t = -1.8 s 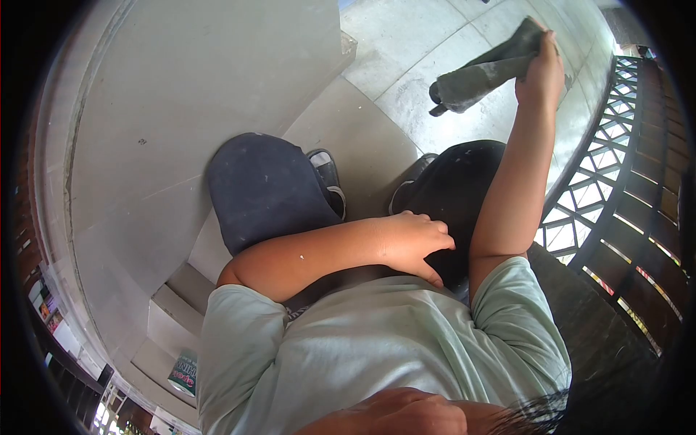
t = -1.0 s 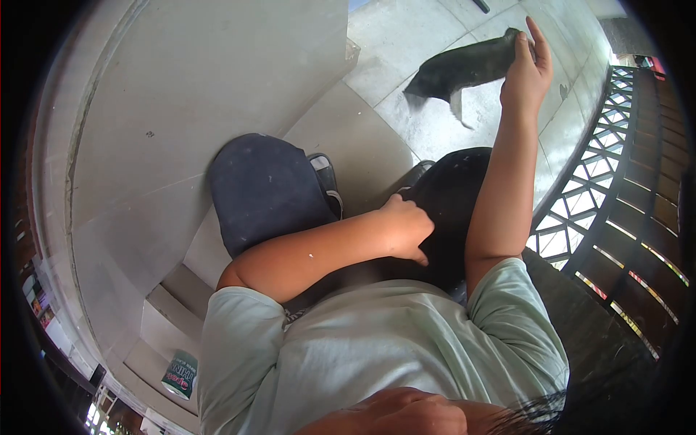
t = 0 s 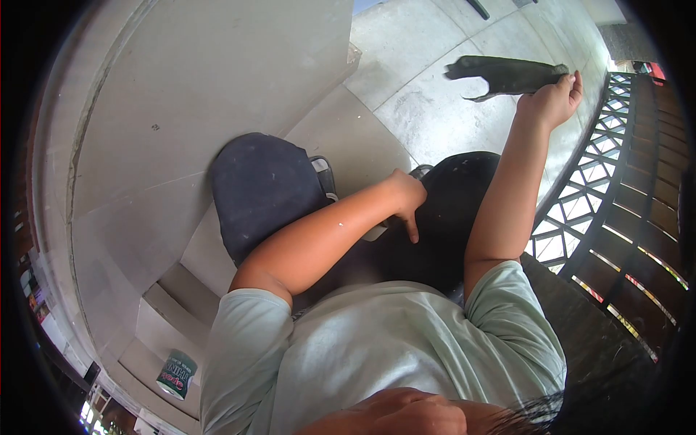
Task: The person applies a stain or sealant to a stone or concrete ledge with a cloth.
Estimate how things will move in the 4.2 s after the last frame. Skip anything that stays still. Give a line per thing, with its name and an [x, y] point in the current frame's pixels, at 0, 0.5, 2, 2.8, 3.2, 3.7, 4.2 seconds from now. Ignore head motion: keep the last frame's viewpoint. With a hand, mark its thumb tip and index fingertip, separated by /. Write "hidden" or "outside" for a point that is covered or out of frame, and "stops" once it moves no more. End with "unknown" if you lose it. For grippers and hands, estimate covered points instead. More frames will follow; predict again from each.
gray-green cloth rag: [507, 75] [490, 94] [406, 133] [169, 203] [221, 255] stops
green metal can: [176, 374] [176, 374] [175, 393] [179, 400] [176, 432] [230, 387] [477, 170]
left hand: [409, 242]/[398, 209] [442, 353]/[518, 317] [173, 376]/[188, 411] [175, 387]/[187, 418] [186, 420]/outside [290, 373]/[149, 362] [292, 227]/[232, 188]
right hand: [570, 77]/[573, 70] [567, 78]/[573, 75] [379, 147]/[375, 135] unknown

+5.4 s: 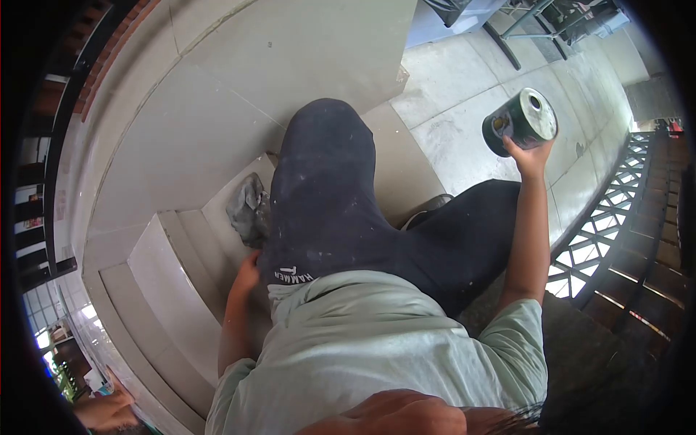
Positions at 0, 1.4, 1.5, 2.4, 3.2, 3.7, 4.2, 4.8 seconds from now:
gray-green cloth rag: [250, 210] [245, 202] [255, 194] [239, 215] [241, 212] stops
green metal can: [520, 123] [507, 127] [502, 125] [483, 122] [480, 120] [478, 119] stops
left hand: [266, 261]/[266, 254] [286, 205]/[272, 188] [286, 198]/[268, 185] [260, 208]/[240, 208] [262, 206]/[244, 205] stops
right hand: [505, 137]/[540, 112] [498, 141]/[517, 113] [493, 141]/[512, 112] [483, 139]/[489, 108] [481, 137]/[486, 105] [478, 134]/[486, 103] stops

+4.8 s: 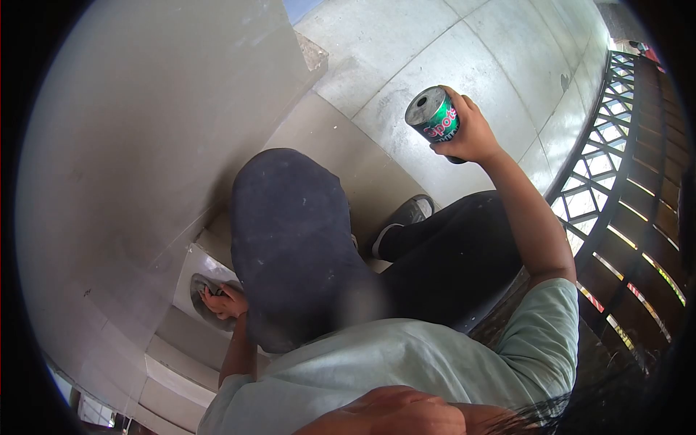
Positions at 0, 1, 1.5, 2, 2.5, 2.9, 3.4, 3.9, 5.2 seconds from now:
gray-green cloth rag: [204, 296] [204, 297] [204, 297] [205, 297] [205, 296] [205, 297] [205, 296] [207, 300] [220, 314]
green metal can: [434, 117] [431, 114] [436, 105] [430, 106] [430, 107] [430, 110] [430, 112] [445, 108] hidden
left hand: [219, 282]/[206, 289] [220, 283]/[206, 288] [221, 283]/[206, 288] [221, 281]/[207, 286] [220, 281]/[206, 285] [220, 281]/[207, 284] [220, 280]/[206, 284] [222, 280]/[206, 283] [230, 292]/[209, 288]
right hand: [440, 143]/[444, 90] [436, 138]/[439, 85] [434, 129]/[448, 79] [437, 130]/[440, 79] [440, 133]/[439, 80] [442, 136]/[436, 84] [441, 138]/[438, 85] [438, 133]/[461, 80] [421, 144]/[484, 99]

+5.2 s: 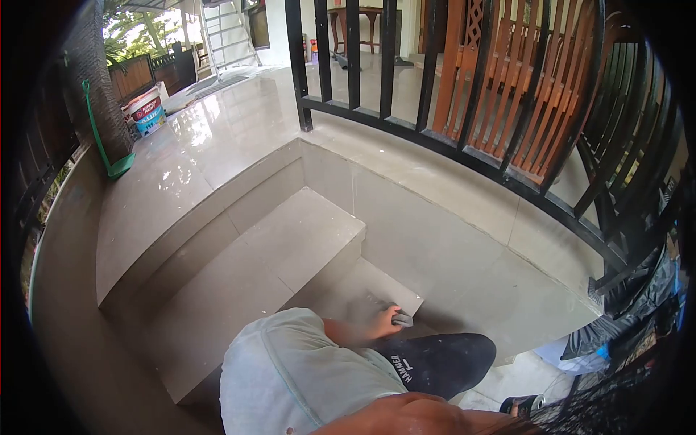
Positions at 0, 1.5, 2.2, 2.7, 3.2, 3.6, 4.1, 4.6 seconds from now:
green metal can: hidden [525, 416] hidden hidden hidden [519, 405] [515, 405] [512, 405]
left hand: [400, 325]/[400, 308] outside [395, 391]/[429, 370] [402, 392]/[428, 371] [392, 389]/[426, 368] [394, 381]/[421, 367] [406, 369]/[417, 362] [406, 368]/[415, 360]
right hand: [519, 400]/[543, 404] [516, 412]/[539, 423] [514, 406]/[541, 409] [514, 407]/[539, 412] [510, 406]/[537, 408] [507, 404]/[530, 406] [502, 408]/[531, 405] [501, 410]/[528, 404]

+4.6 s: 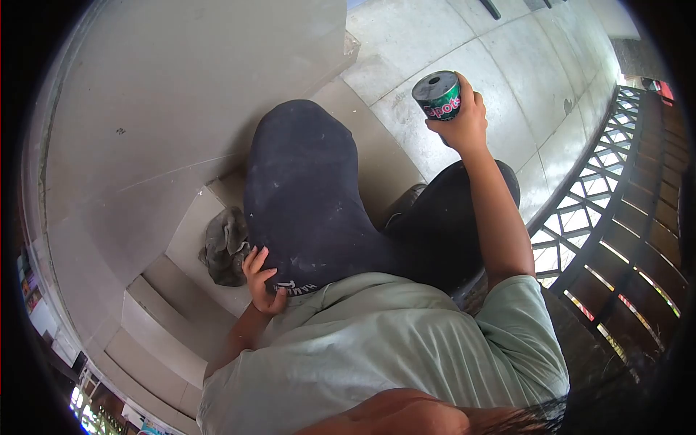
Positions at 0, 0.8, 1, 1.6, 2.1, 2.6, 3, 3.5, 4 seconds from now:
green metal can: [437, 99] [438, 97] [437, 97] [432, 97] [438, 98] [448, 82] [324, 209] [181, 347] [160, 366]
left hand: [283, 285]/[272, 269] [282, 286]/[272, 270] [282, 285]/[271, 269] [280, 284]/[270, 268] [278, 284]/[268, 268] [252, 275]/[233, 260] [294, 323]/[202, 280] [220, 368]/[175, 354] [161, 357]/[157, 371]
right hand: [434, 121]/[457, 75] [438, 121]/[456, 74] [438, 122]/[455, 75] [435, 122]/[447, 74] [430, 116]/[456, 78] [426, 90]/[479, 66] [310, 259]/[379, 139] [252, 398]/[177, 375] [360, 304]/[394, 235]

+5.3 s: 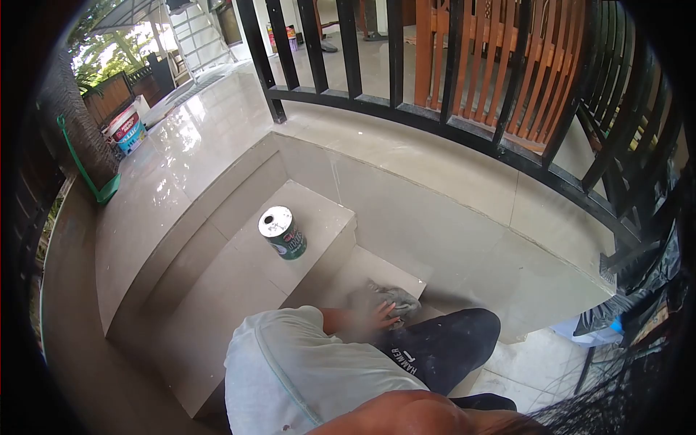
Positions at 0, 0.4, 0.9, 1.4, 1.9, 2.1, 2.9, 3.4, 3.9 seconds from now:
gray-green cloth rag: [386, 301] [383, 301] [384, 301] [384, 304] [385, 292] [372, 288] [391, 296] [506, 338] [533, 357]
left hand: [370, 329]/[400, 320] [369, 327]/[399, 320] [372, 328]/[399, 320] [371, 338]/[396, 320] [395, 319]/[396, 301] [381, 310]/[386, 294] [403, 314]/[400, 305] [515, 329]/[512, 330] [523, 342]/[522, 340]
right hand: [481, 410]/[490, 409] [481, 413]/[489, 412] [474, 426]/[480, 425] outside outside [587, 420]/[603, 420] [568, 380]/[582, 378] [535, 370]/[548, 356] [551, 353]/[549, 351]

